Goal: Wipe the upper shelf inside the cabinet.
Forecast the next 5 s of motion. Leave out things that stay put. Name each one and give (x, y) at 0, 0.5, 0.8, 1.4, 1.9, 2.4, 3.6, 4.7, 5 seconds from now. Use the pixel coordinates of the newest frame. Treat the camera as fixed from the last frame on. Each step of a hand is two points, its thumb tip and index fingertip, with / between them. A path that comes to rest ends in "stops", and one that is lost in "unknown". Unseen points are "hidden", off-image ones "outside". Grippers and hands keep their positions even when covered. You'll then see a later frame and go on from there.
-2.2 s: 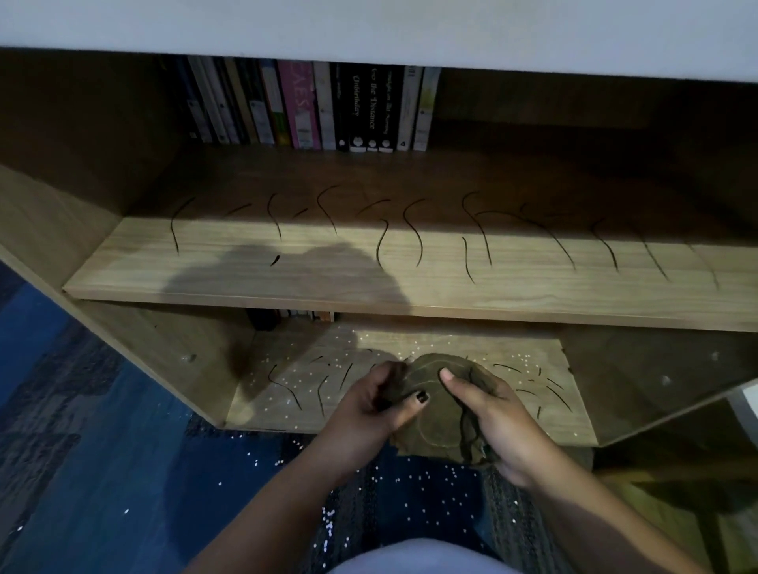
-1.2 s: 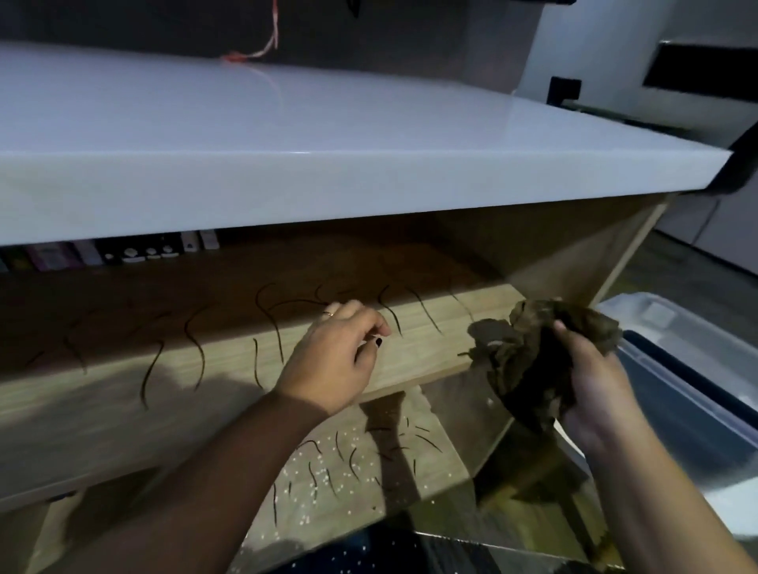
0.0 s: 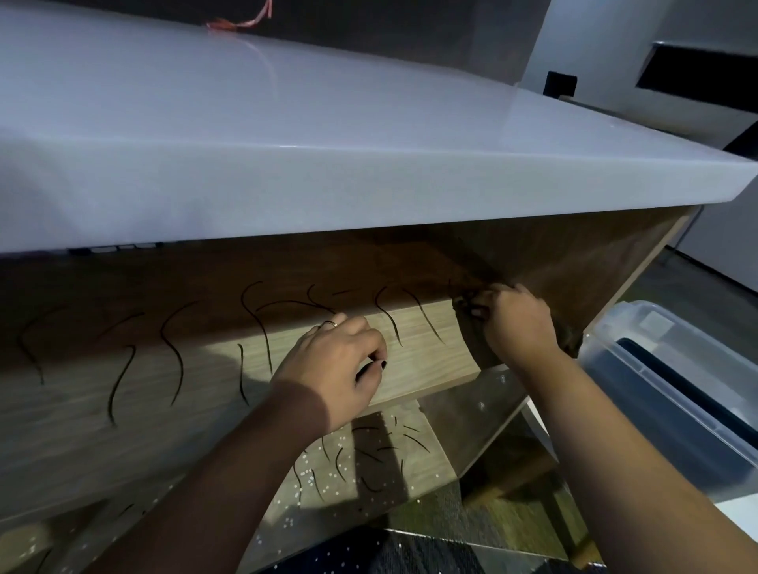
olive-brown cloth: (474, 308) (489, 338) (466, 302) (467, 314) (459, 274) (467, 327) (455, 308) (457, 267) (460, 272)
right hand: (491, 309)/(472, 303) (502, 352)/(476, 330) (479, 303)/(453, 293) (466, 316)/(459, 309) (461, 278)/(459, 280) (471, 335)/(465, 324) (458, 314)/(448, 302) (462, 278)/(457, 265) (456, 289)/(453, 270)

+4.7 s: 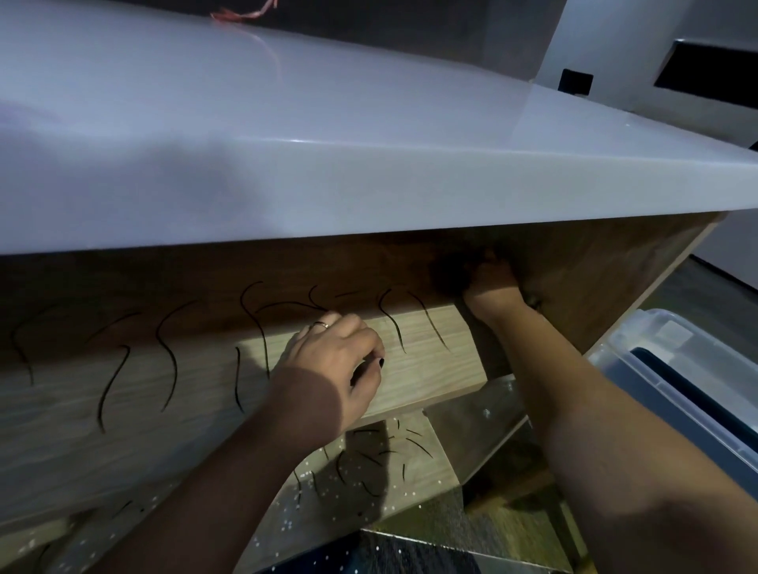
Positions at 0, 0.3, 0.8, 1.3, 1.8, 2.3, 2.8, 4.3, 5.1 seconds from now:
olive-brown cloth: (464, 270) (468, 275) (479, 265) (476, 330) (440, 415) (393, 401) (492, 346) (435, 311) (434, 311)
left hand: (377, 360)/(378, 362) (377, 359)/(379, 363) (376, 355)/(376, 360) (381, 357)/(385, 354) (424, 400)/(417, 367) (376, 376)/(378, 368) (371, 365)/(381, 360) (364, 374)/(376, 372) (358, 371)/(368, 366)
right hand: (470, 281)/(465, 267) (463, 293)/(461, 273) (480, 285)/(477, 266) (482, 347)/(474, 319) (450, 364)/(427, 354) (421, 387)/(401, 375) (487, 360)/(466, 317) (426, 313)/(428, 303) (430, 315)/(423, 305)

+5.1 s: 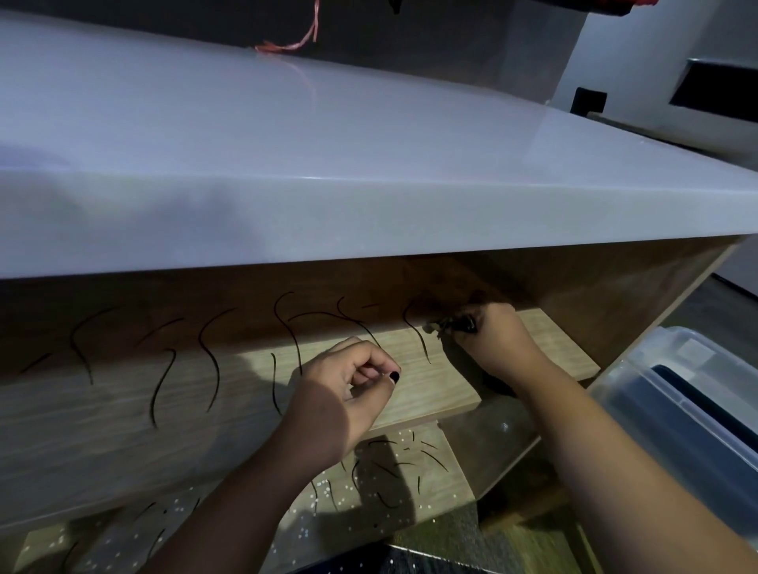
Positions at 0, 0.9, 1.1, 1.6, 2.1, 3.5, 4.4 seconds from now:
olive-brown cloth: (457, 324) (452, 321) (443, 294) (458, 330) (505, 293) (424, 354) (425, 356)
left hand: (388, 380)/(399, 375) (386, 380)/(397, 376) (389, 381)/(399, 371) (390, 380)/(398, 371) (389, 379)/(397, 373) (378, 389)/(388, 386) (378, 398)/(388, 394)
right hand: (454, 327)/(446, 318) (454, 318)/(447, 310) (448, 291)/(446, 291) (460, 331)/(455, 324) (512, 311)/(512, 311) (443, 363)/(420, 342) (444, 366)/(413, 343)

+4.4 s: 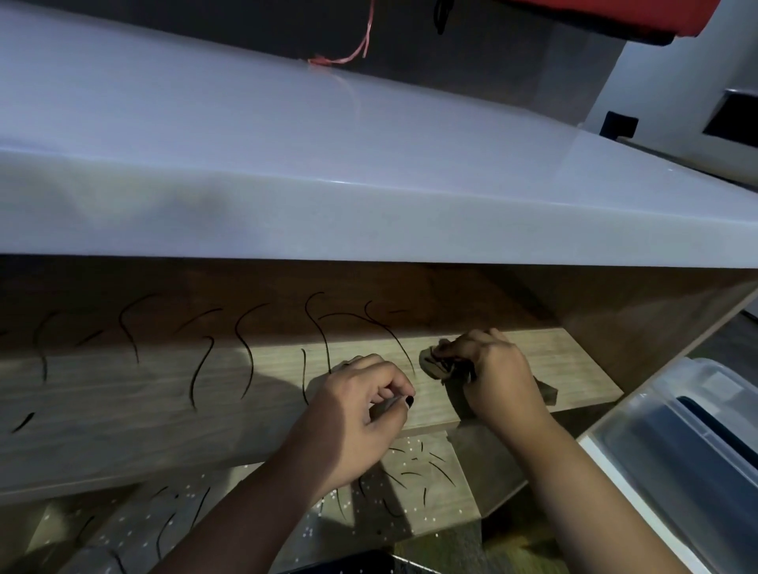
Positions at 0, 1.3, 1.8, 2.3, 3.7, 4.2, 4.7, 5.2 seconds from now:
olive-brown cloth: (448, 365) (437, 351) (459, 291) (424, 330) (402, 321) (475, 285) (402, 286) (508, 300)
right hand: (466, 377)/(437, 351) (448, 357)/(436, 342) (462, 295)/(465, 288) (420, 332)/(408, 319) (405, 329)/(390, 308) (479, 289)/(482, 281) (405, 293)/(401, 288) (513, 317)/(516, 302)

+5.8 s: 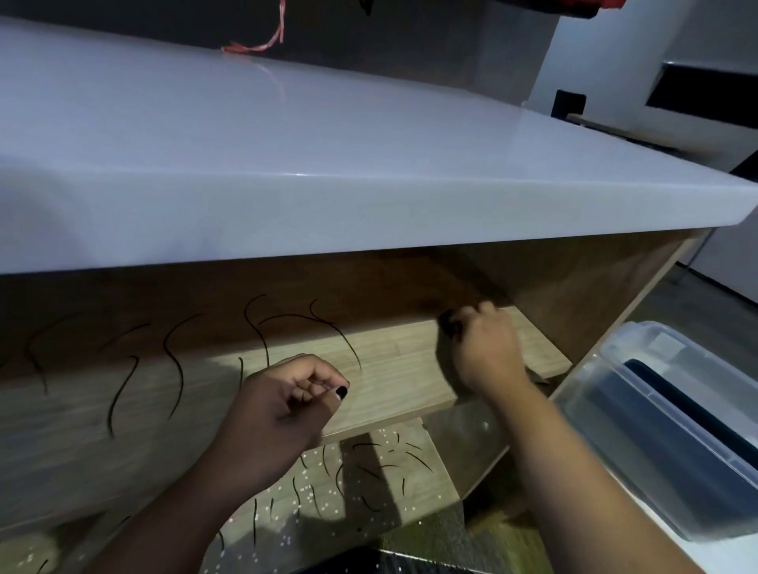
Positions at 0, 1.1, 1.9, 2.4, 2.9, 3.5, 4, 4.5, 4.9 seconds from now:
olive-brown cloth: (452, 324) (495, 334) (317, 424) (246, 448) (239, 475) (399, 288) (367, 346) (359, 337) (363, 348)
left hand: (340, 396)/(351, 390) (334, 393)/(347, 382) (317, 473)/(303, 423) (194, 448)/(223, 434) (219, 421)/(232, 416) (145, 390)/(155, 385) (149, 392)/(163, 361) (144, 393)/(158, 372) (139, 397)/(154, 379)
right hand: (459, 330)/(454, 314) (505, 333)/(505, 325) (281, 386)/(304, 367) (223, 451)/(262, 361) (207, 537)/(239, 442) (390, 307)/(405, 297) (364, 346)/(362, 329) (348, 332)/(342, 322) (351, 349)/(348, 339)

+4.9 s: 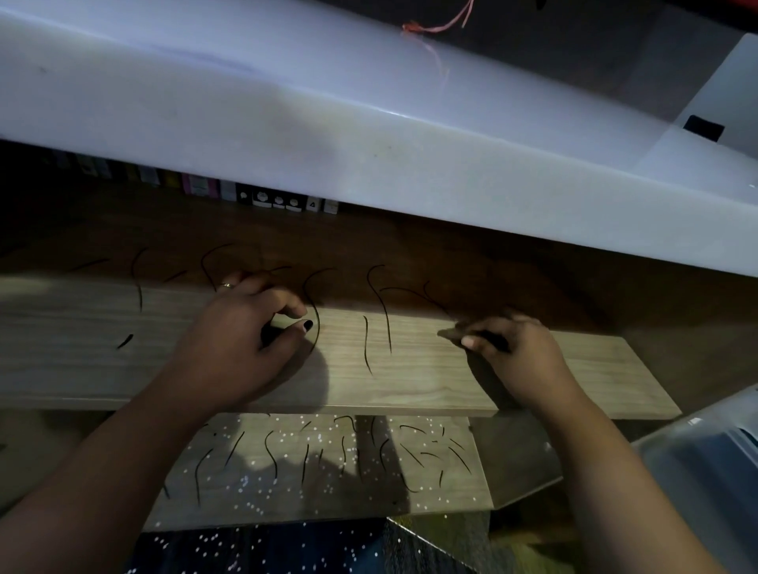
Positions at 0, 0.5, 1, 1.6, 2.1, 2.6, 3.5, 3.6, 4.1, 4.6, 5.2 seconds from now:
olive-brown cloth: (476, 338) (477, 311) (476, 359) (476, 333) (459, 295) (461, 324) (455, 313) (447, 294) (447, 305) (436, 269) (442, 297)
right hand: (466, 336)/(461, 326) (460, 310)/(461, 298) (456, 358)/(454, 346) (461, 330)/(457, 318) (442, 295)/(440, 288) (445, 319)/(441, 311) (437, 310)/(434, 302) (431, 289)/(428, 284) (432, 300)/(427, 294) (427, 266)/(422, 263) (422, 297)/(421, 291)

